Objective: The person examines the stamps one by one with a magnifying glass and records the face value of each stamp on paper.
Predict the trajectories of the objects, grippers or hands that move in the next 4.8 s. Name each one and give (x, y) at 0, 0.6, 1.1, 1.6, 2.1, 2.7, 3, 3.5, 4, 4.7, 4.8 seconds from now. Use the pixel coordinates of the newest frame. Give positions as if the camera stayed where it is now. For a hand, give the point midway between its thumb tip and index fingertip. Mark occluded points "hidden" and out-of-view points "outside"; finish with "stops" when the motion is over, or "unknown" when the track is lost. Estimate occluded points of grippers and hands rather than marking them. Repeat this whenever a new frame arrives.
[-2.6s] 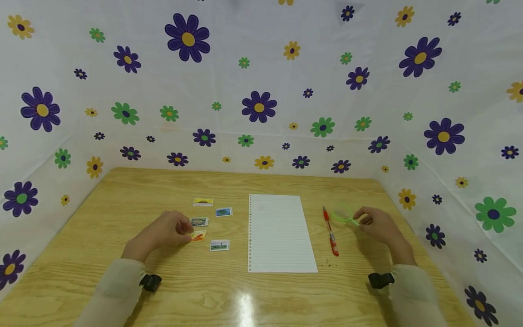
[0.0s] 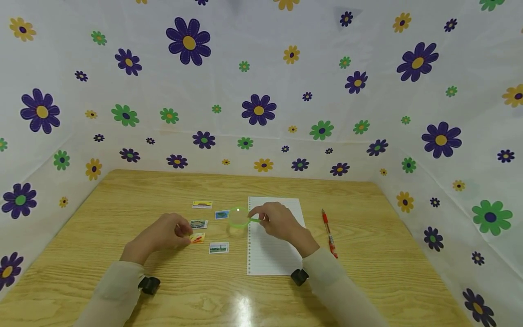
green magnifying glass: (248, 219) (237, 223) (229, 226) (223, 230) (216, 235) (214, 236) (214, 236) (216, 236) (232, 226) (263, 214) (266, 214)
right hand: (257, 218) (247, 220) (239, 222) (233, 225) (228, 228) (227, 230) (227, 230) (228, 229) (242, 221) (270, 214) (275, 213)

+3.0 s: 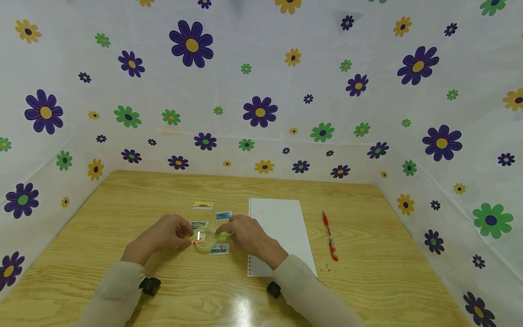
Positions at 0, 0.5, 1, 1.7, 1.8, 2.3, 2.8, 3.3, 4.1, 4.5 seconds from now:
green magnifying glass: (215, 237) (216, 237) (233, 227) (263, 216) (267, 215) (290, 213) (308, 212) (329, 214) (355, 221) (361, 224)
right hand: (227, 231) (229, 230) (243, 222) (271, 215) (276, 215) (298, 213) (317, 213) (336, 216) (360, 223) (367, 226)

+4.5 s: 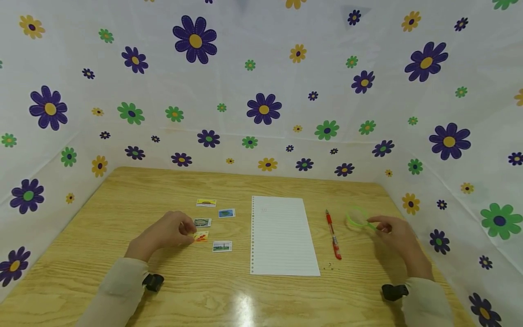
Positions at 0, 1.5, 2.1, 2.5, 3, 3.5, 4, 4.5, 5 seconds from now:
green magnifying glass: (365, 223) (374, 233) stops
left hand: (199, 235) (199, 235) (199, 236) (199, 236) (199, 235) (219, 221) (252, 230) (257, 240) (257, 238)
right hand: (371, 225) (379, 232) (379, 235) (379, 235) (381, 233) (368, 222) (338, 217) (330, 218) (326, 219)

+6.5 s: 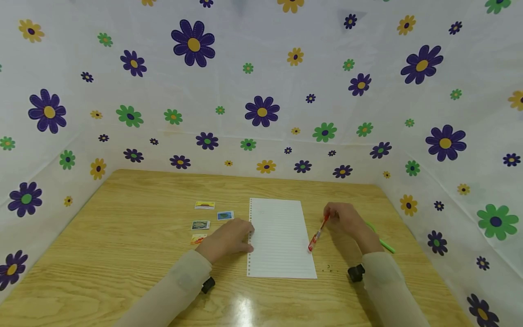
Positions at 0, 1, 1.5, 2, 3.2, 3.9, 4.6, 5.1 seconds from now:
red pen: (319, 233) (315, 193) (311, 198) (297, 195) stops
right hand: (328, 216) (315, 207) (300, 209) (283, 205) stops

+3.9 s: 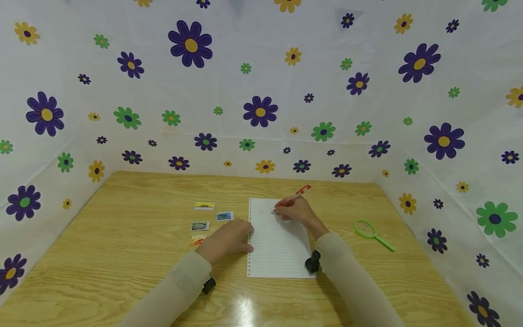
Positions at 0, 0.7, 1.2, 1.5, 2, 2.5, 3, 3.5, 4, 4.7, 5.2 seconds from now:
red pen: (291, 198) (293, 198) (294, 198) (293, 199) (294, 199) (303, 198) (315, 213) (328, 228) (334, 233) stops
right hand: (277, 207) (279, 205) (280, 205) (279, 206) (280, 205) (289, 205) (305, 208) (322, 213) (328, 217) stops

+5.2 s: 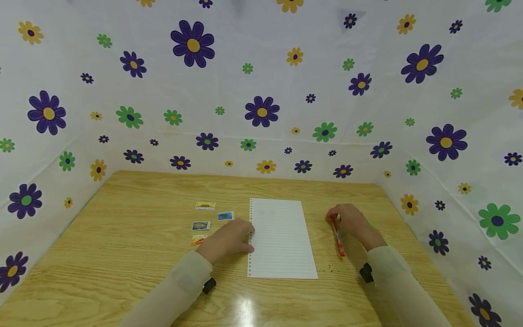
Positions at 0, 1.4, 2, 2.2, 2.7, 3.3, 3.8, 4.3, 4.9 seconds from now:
left hand: (255, 241) (254, 243) (254, 234) (246, 226) (212, 218) (199, 217) (201, 221) stops
right hand: (331, 219) (330, 220) (330, 221) (330, 221) (350, 221) (370, 228) (374, 233) stops

